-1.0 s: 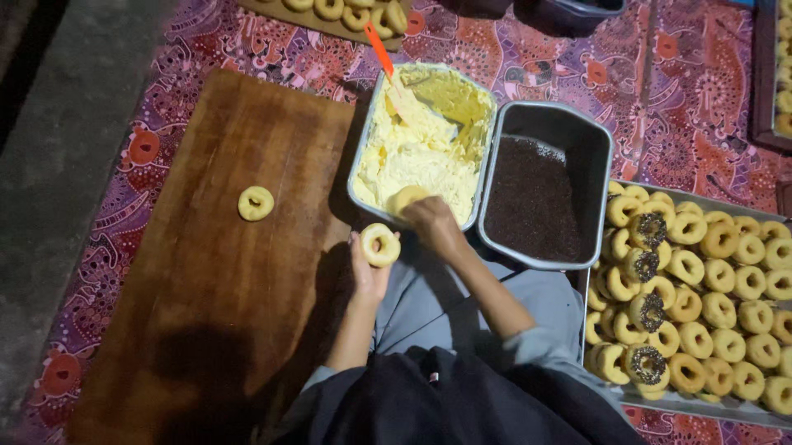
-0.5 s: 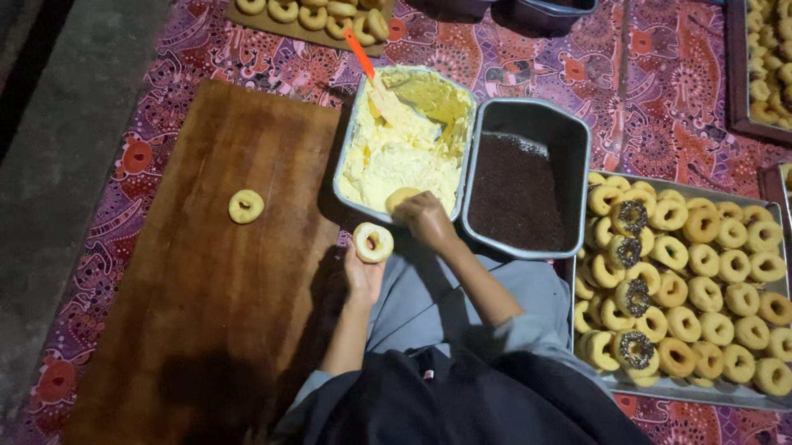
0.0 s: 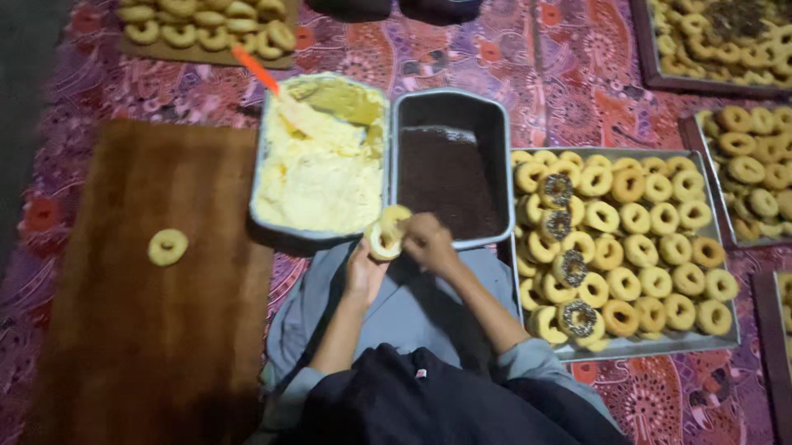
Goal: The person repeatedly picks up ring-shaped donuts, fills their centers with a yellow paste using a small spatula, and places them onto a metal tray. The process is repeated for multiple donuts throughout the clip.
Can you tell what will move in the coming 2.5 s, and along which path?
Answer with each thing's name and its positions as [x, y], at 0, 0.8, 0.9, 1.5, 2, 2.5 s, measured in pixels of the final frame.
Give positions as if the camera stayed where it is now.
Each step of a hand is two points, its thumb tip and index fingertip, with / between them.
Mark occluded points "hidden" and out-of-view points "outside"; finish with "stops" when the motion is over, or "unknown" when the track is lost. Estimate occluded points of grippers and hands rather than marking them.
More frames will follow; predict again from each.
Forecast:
ring donut with cream and sprinkle coating: [384, 242] [446, 186] [473, 197] [575, 295] [654, 305] [662, 304]
ring donut with cream and sprinkle coating: [396, 221] [569, 238] [608, 265] [624, 305] stops
plain ring donut: [167, 247] [167, 247] [167, 247] [167, 247] [167, 247] [192, 245]
left hand: [361, 237]/[377, 226] [438, 186]/[436, 187] [451, 193]/[462, 194] [546, 279]/[555, 282] [318, 271]/[324, 267] [223, 254]/[189, 244]
right hand: [413, 235]/[410, 222] [582, 250]/[587, 239] [618, 281]/[626, 272] [597, 300]/[593, 285] [672, 309]/[671, 310] [591, 292]/[596, 273]

